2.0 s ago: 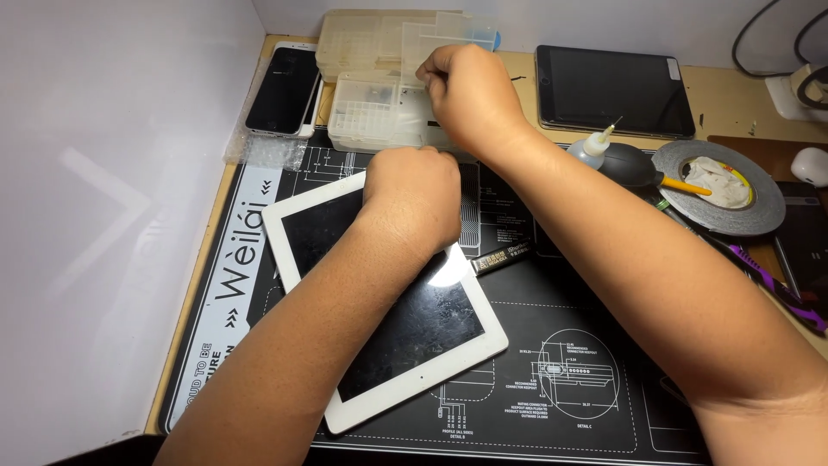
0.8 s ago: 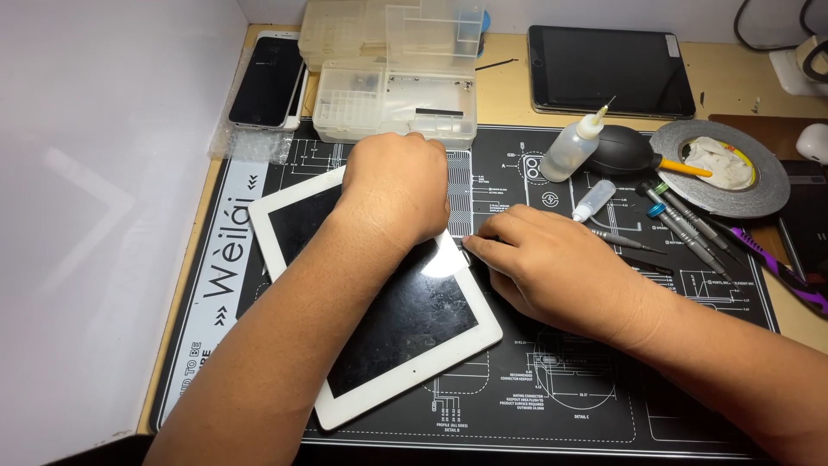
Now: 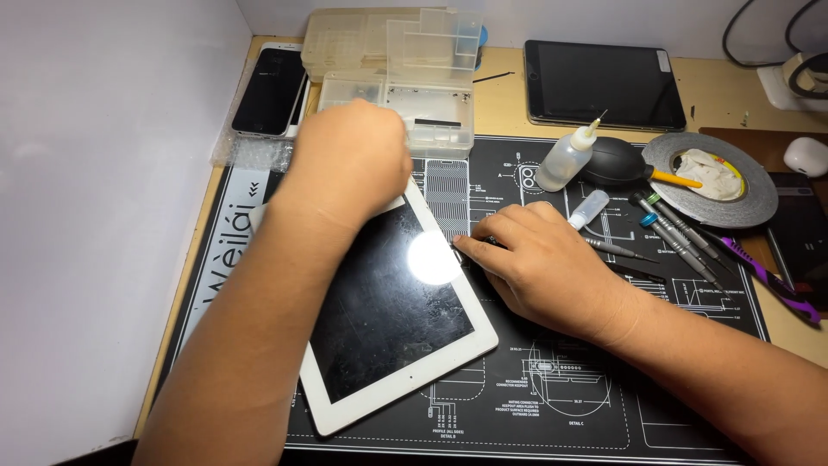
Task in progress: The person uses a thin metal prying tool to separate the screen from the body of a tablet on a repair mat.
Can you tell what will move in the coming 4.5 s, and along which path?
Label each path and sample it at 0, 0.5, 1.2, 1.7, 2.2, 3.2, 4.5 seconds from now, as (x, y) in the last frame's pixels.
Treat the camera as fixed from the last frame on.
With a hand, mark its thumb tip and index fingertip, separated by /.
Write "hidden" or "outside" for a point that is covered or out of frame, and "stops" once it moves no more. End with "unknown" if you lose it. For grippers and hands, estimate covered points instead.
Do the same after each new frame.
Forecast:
white tablet: (373, 290) (372, 286) (374, 292) (380, 298) stops
left hand: (390, 150)/(380, 163) (411, 181)/(358, 185) (432, 197)/(367, 188) (443, 207)/(377, 190) (447, 203)/(388, 186) (396, 186)/(380, 182) (439, 180)/(392, 164)

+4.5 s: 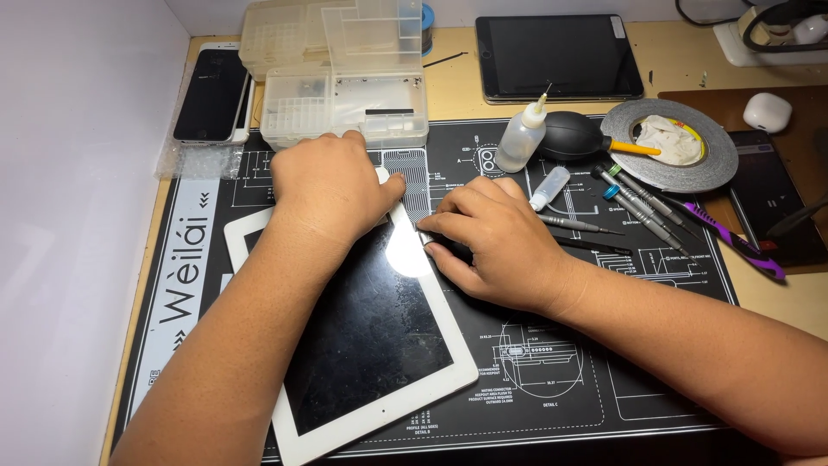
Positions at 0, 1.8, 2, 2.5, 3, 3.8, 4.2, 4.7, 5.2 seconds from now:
left hand: (395, 172)/(346, 159) (348, 168)/(336, 162) (347, 165)/(337, 161) (346, 166)/(336, 161) (346, 164)/(336, 161) (343, 180)/(346, 160) stops
right hand: (429, 244)/(426, 229) (434, 242)/(424, 230) (434, 241)/(424, 230) (437, 241)/(426, 230) (444, 240)/(430, 235) (471, 261)/(432, 253) (469, 273)/(433, 254) (466, 278)/(449, 270) (472, 289)/(459, 287)

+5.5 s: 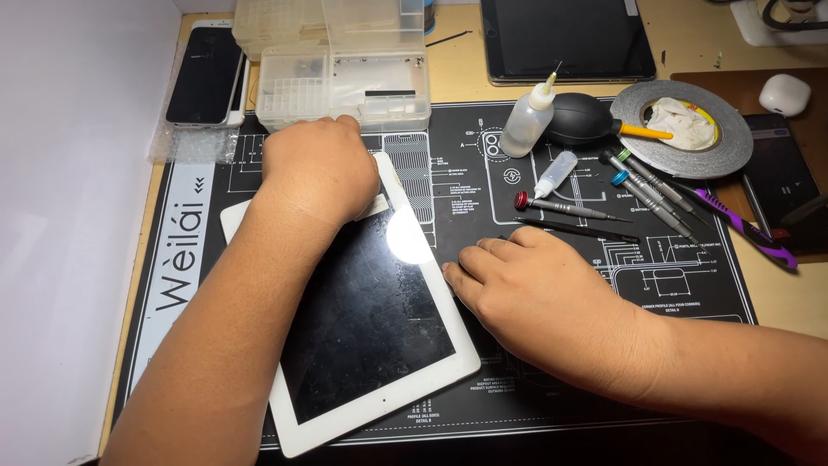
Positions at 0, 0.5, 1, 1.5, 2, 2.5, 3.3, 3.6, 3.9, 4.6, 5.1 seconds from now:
white tablet: (351, 291) (351, 290) (351, 292) (351, 292) (350, 292) (350, 292) (351, 292) (352, 295) (348, 294) (361, 283) (368, 289)
thin metal prying tool with black handle: hidden (493, 263) (473, 247) (454, 231) (473, 195) (462, 183) (466, 176) (473, 304) (445, 412) (491, 302) (474, 345)
left hand: (343, 160)/(343, 145) (354, 150)/(343, 146) (406, 160)/(344, 145) (400, 159)/(344, 145) (406, 153)/(344, 143) (363, 140)/(343, 151) (373, 158)/(340, 146) (376, 166)/(348, 150) (354, 162)/(347, 155) (353, 161)/(300, 155) (368, 166)/(305, 188)
right hand: (478, 287)/(463, 281) (489, 298)/(477, 299) (481, 288)/(468, 282) (466, 251)/(452, 222) (452, 203)/(454, 184) (444, 193)/(435, 172) (456, 179)/(439, 164) (465, 295)/(449, 292) (415, 376)/(455, 377) (506, 307)/(512, 289) (401, 433)/(433, 439)

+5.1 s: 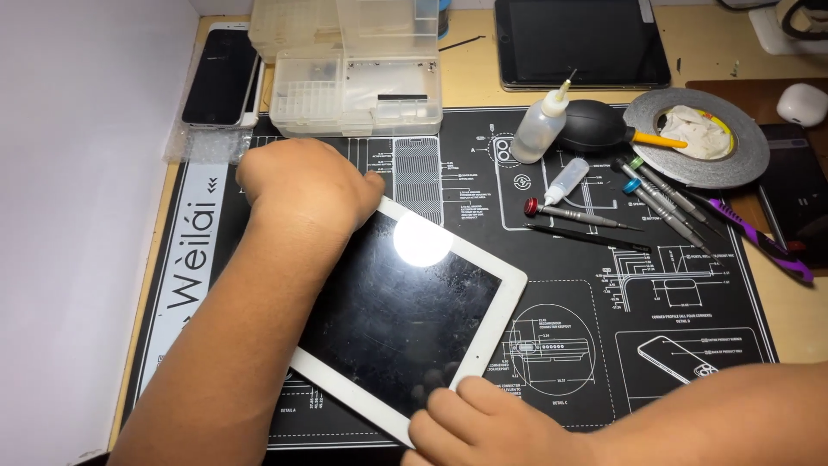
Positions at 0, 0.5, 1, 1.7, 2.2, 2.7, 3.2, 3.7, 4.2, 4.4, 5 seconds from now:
thin metal prying tool with black handle: (481, 350) (462, 396) (496, 338) (511, 170) (515, 158) (511, 170) (511, 172) (515, 175) (504, 174) (490, 164) (502, 152)
left hand: (377, 170)/(315, 191) (441, 226)/(396, 200) (401, 208)/(341, 214) (432, 179)/(422, 191) (455, 162)/(424, 181) (457, 161)/(422, 167) (471, 174)/(422, 167) (479, 175)/(423, 169) (470, 168)/(411, 175) (453, 161)/(400, 172) (456, 141)/(396, 161)
right hand: (406, 437)/(438, 444) (465, 418)/(485, 378) (533, 348)/(523, 332) (489, 166)/(491, 177) (496, 161)/(495, 157) (494, 172)/(489, 168) (490, 181)/(485, 184) (492, 185)/(486, 189) (482, 186)/(479, 189) (470, 176)/(465, 180) (476, 158)/(464, 167)

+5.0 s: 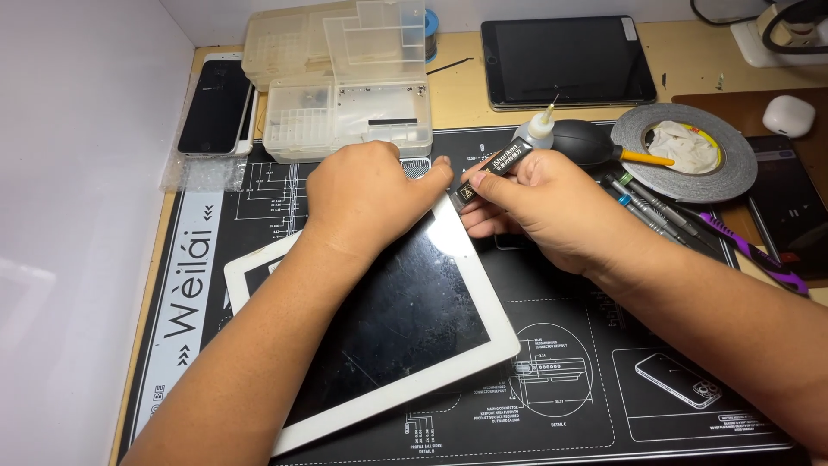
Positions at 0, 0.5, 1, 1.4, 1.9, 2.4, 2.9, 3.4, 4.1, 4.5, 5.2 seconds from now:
thin metal prying tool with black handle: (493, 171) (503, 171) (511, 171) (513, 175) (510, 174) (512, 174) (515, 179) (515, 183) (517, 189) (517, 194) (519, 198)
left hand: (446, 161)/(389, 181) (457, 162)/(403, 198) (455, 159)/(398, 193) (455, 161)/(399, 194) (457, 160)/(400, 192) (455, 160)/(397, 190) (456, 162)/(399, 191) (455, 162)/(398, 191) (452, 159)/(399, 194) (450, 157)/(395, 190) (443, 152)/(389, 186)
right hand: (467, 177)/(456, 186) (472, 178)/(465, 185) (475, 177)/(463, 187) (478, 180)/(465, 195) (481, 182)/(473, 203) (478, 182)/(466, 199) (478, 185)/(466, 200) (478, 193)/(470, 208) (480, 198)/(476, 218) (482, 203)/(481, 216) (482, 211)/(481, 226)

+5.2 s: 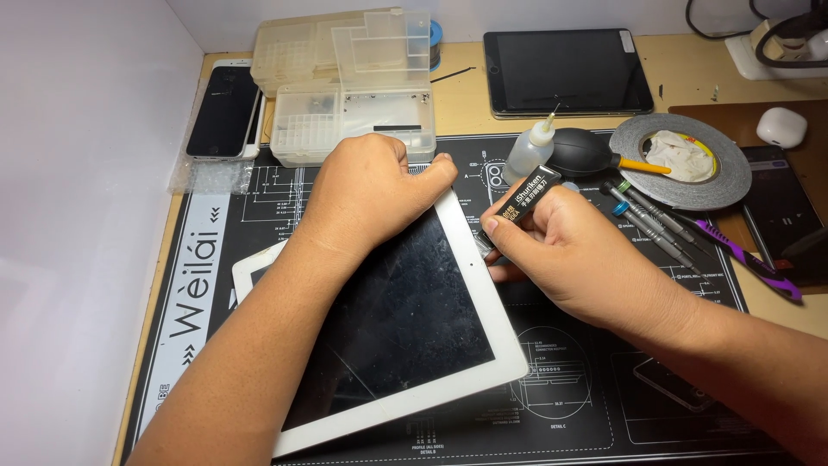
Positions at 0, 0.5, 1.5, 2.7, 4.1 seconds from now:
thin metal prying tool with black handle: (517, 206) (518, 210) (520, 215) (519, 213) (523, 225)
left hand: (444, 160)/(390, 193) (440, 158)/(390, 195) (434, 157)/(385, 194) (429, 156)/(380, 186) (421, 153)/(372, 187)
right hand: (481, 218)/(480, 233) (484, 222)/(481, 230) (486, 227)/(483, 231) (483, 226)/(481, 236) (486, 236)/(485, 250)

